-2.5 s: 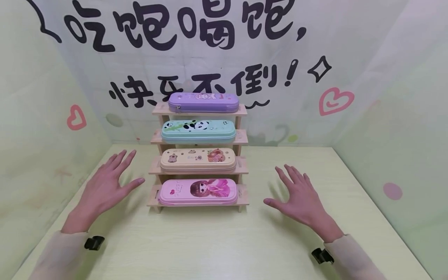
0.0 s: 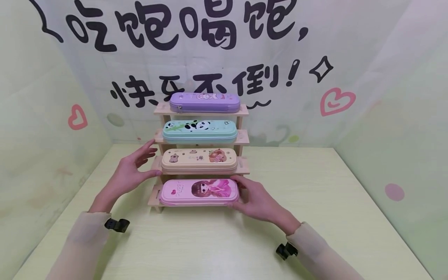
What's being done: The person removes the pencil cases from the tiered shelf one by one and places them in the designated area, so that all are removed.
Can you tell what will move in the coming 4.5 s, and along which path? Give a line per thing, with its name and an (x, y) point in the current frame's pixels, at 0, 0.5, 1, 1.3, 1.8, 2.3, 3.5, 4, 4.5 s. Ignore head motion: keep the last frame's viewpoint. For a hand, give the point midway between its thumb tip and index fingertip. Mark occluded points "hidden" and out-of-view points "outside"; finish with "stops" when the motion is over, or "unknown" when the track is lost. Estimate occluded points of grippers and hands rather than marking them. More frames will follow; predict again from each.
pink pencil case with girl picture: (199, 191) (200, 191) (201, 192) (200, 192) (200, 192) (201, 192) (210, 196) (225, 200) (252, 197)
right hand: (228, 193) (227, 192) (229, 192) (228, 192) (229, 192) (228, 193) (236, 197) (252, 200) (279, 197)

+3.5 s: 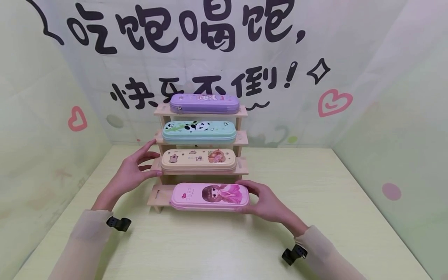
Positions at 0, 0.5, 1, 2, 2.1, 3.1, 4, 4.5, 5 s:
pink pencil case with girl picture: (210, 196) (225, 200) (251, 197) (295, 182) (295, 180) (292, 168) (288, 165) stops
right hand: (235, 197) (251, 201) (278, 197) (322, 182) (321, 181) (315, 168) (311, 164) stops

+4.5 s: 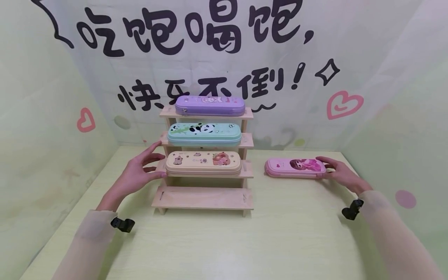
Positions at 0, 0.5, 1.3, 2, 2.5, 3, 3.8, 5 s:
right hand: (319, 167) (319, 166) (307, 172) (272, 175) (247, 169) (236, 165) (230, 162) (232, 164)

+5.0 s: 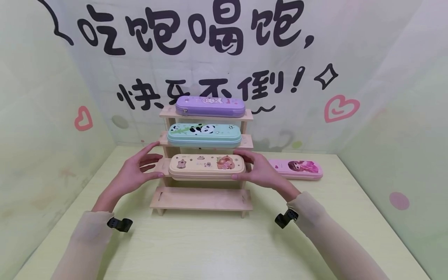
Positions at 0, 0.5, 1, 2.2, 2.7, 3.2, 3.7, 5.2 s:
cream pencil case with cartoon bears: (207, 166) (207, 167) (209, 167) (228, 175) (246, 178) (273, 178) (297, 182) (301, 188)
right hand: (232, 164) (232, 164) (233, 165) (254, 175) (272, 179) (302, 180) (326, 184) (327, 187)

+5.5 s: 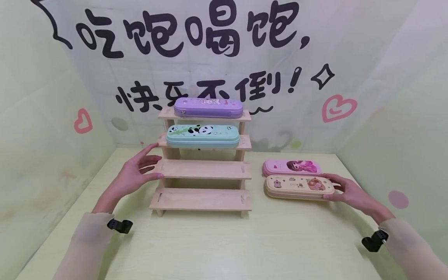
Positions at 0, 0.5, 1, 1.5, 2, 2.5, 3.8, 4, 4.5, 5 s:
right hand: (325, 186) (324, 186) (323, 186) (323, 185) (322, 185) (322, 185) (312, 176) (300, 173) (272, 159) (255, 148)

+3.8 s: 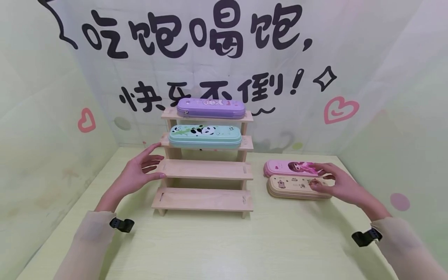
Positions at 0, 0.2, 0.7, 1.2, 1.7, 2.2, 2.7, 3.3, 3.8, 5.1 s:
mint green panda pencil case: (205, 136) (205, 136) (205, 136) (205, 136) (205, 136) (205, 136) (205, 136) (206, 136) (207, 136) (213, 141)
right hand: (313, 177) (301, 174) (274, 160) (257, 149) (245, 139) (235, 136) (231, 133) (229, 134) (232, 135) (237, 140)

